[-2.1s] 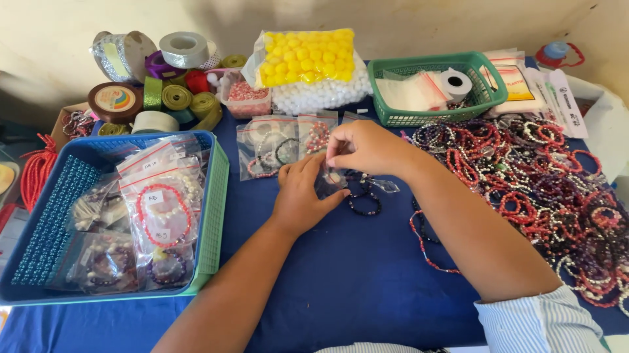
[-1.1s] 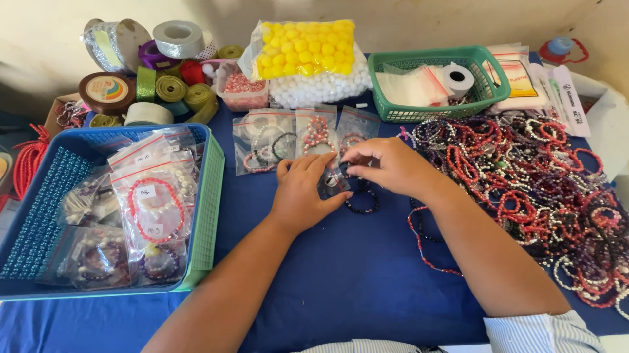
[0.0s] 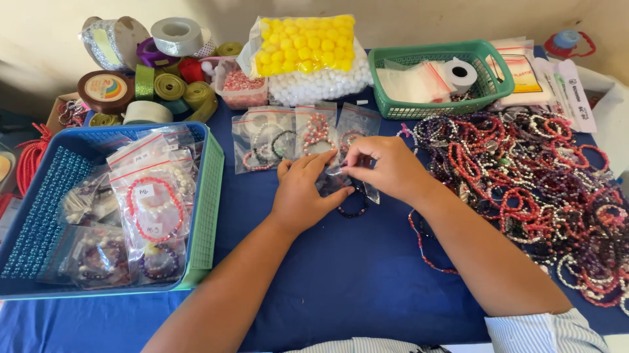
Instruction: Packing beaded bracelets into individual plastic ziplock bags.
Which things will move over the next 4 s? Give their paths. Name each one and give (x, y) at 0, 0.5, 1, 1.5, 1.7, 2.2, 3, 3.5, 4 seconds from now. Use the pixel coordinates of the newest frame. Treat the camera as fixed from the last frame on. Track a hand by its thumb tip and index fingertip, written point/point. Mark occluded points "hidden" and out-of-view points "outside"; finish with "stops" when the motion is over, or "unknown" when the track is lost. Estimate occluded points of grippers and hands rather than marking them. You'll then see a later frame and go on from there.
dark beaded strand with clear pendant: (354, 194) (354, 194) (348, 193) (350, 190) (349, 181) (348, 190) (352, 179) (354, 174) (349, 180)
left hand: (350, 193)/(335, 151) (341, 195)/(329, 150) (330, 195)/(326, 150) (331, 196)/(325, 151) (332, 196)/(324, 151) (333, 197)/(325, 153) (334, 203)/(331, 158) (338, 201)/(330, 153) (342, 201)/(337, 158)
right hand: (347, 172)/(352, 164) (378, 173)/(361, 174) (372, 196)/(359, 188) (378, 182)/(370, 177) (374, 169)/(366, 162) (363, 191)/(339, 180) (360, 193)/(351, 178) (361, 176)/(349, 160) (346, 184)/(341, 171)

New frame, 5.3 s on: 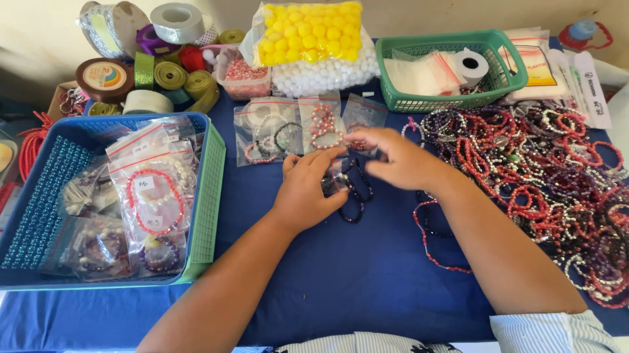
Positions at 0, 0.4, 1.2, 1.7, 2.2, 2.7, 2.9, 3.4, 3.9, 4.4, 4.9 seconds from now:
small clear ziplock bag: (333, 180) (330, 174) (344, 173) (357, 155) (355, 153) (361, 159) (359, 160) (358, 156) (357, 152) (358, 155) (363, 180)
dark beaded strand with clear pendant: (355, 189) (350, 176) (363, 157) (363, 133) (359, 123) (356, 129) (355, 135) (354, 130) (352, 120) (353, 126) (361, 157)
left hand: (345, 194)/(343, 153) (340, 184)/(331, 146) (344, 178)/(343, 133) (368, 153)/(354, 125) (357, 141)/(347, 117) (364, 143)/(369, 146) (361, 143)/(367, 144) (356, 137)/(364, 137) (356, 134)/(362, 135) (359, 136)/(367, 137) (366, 153)/(378, 153)
right hand: (366, 163)/(351, 136) (342, 192)/(343, 137) (364, 159)/(354, 147) (373, 135)/(369, 117) (365, 127)/(363, 110) (362, 131)/(365, 118) (365, 129)/(364, 119) (365, 124)/(362, 114) (365, 121)/(365, 110) (368, 126)/(366, 116) (385, 149)/(377, 143)

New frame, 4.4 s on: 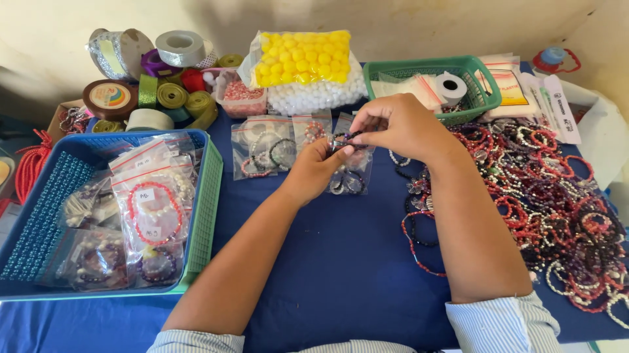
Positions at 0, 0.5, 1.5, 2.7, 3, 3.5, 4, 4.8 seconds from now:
small clear ziplock bag: (350, 168) (355, 190) (349, 201) (358, 182) (360, 171) (359, 176) (352, 192) (341, 193)
dark beaded strand with clear pendant: (345, 140) (354, 168) (352, 194) (360, 177) (362, 169) (361, 173) (355, 190) (344, 193)
left hand: (351, 150)/(358, 151) (358, 165)/(369, 165) (346, 175)/(357, 172) (349, 193)/(354, 184) (353, 196)/(355, 184) (354, 204)/(358, 188) (354, 192)/(363, 187) (339, 171)/(347, 169)
right hand: (359, 140)/(357, 131) (375, 161)/(368, 155) (360, 181)/(348, 173) (368, 158)/(364, 161) (374, 148)/(366, 152) (372, 154)/(365, 156) (361, 166)/(362, 170) (358, 163)/(353, 154)

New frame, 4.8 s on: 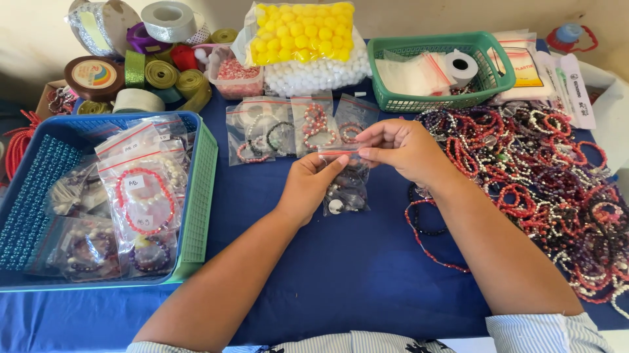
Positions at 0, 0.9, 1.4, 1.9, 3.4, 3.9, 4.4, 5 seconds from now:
small clear ziplock bag: (346, 181) (344, 186) (355, 180) (360, 183) (347, 184) (345, 184) (346, 182) (356, 185)
dark beaded strand with clear pendant: (349, 181) (346, 186) (357, 181) (362, 185) (349, 185) (347, 185) (348, 183) (358, 186)
left hand: (344, 159)/(352, 157) (346, 159)/(349, 159) (336, 155)/(340, 156) (344, 156)/(347, 157) (339, 157)/(338, 155) (344, 157)/(346, 155) (338, 154)/(339, 153) (340, 156)/(343, 157)
right hand: (364, 150)/(359, 141) (361, 156)/(360, 139) (367, 152)/(365, 132) (356, 156)/(355, 132) (359, 154)/(365, 125) (359, 156)/(362, 132) (364, 149)/(369, 124) (353, 156)/(357, 125)

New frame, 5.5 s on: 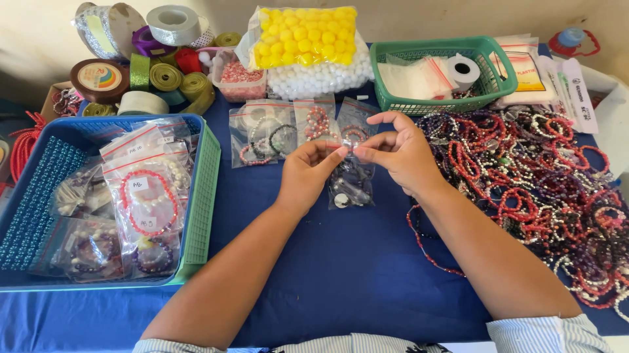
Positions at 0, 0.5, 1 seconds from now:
left hand: (341, 151)/(341, 147) (334, 148)/(342, 149) (347, 148)/(355, 149)

